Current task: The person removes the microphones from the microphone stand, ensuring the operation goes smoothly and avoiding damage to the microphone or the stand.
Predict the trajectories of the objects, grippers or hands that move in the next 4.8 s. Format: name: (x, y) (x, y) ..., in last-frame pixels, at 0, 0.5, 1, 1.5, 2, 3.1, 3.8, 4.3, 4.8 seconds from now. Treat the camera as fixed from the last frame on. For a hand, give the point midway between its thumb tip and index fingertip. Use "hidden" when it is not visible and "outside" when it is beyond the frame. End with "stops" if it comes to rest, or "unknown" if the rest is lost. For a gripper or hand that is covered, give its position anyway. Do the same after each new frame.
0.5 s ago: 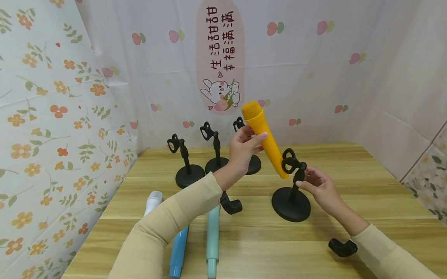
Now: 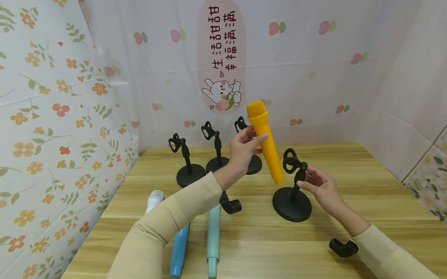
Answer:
yellow microphone: (267, 143) (266, 150) (264, 159) (262, 169) (260, 179) (258, 196) (259, 207) (258, 212) (258, 217)
black microphone stand: (295, 188) (295, 188) (295, 188) (296, 189) (297, 186) (297, 165) (294, 151) (291, 146) (288, 144)
left hand: (266, 129) (266, 134) (265, 141) (264, 151) (263, 161) (261, 177) (262, 187) (262, 192) (261, 197)
right hand: (301, 176) (303, 177) (303, 178) (303, 178) (304, 175) (305, 152) (301, 136) (296, 131) (293, 129)

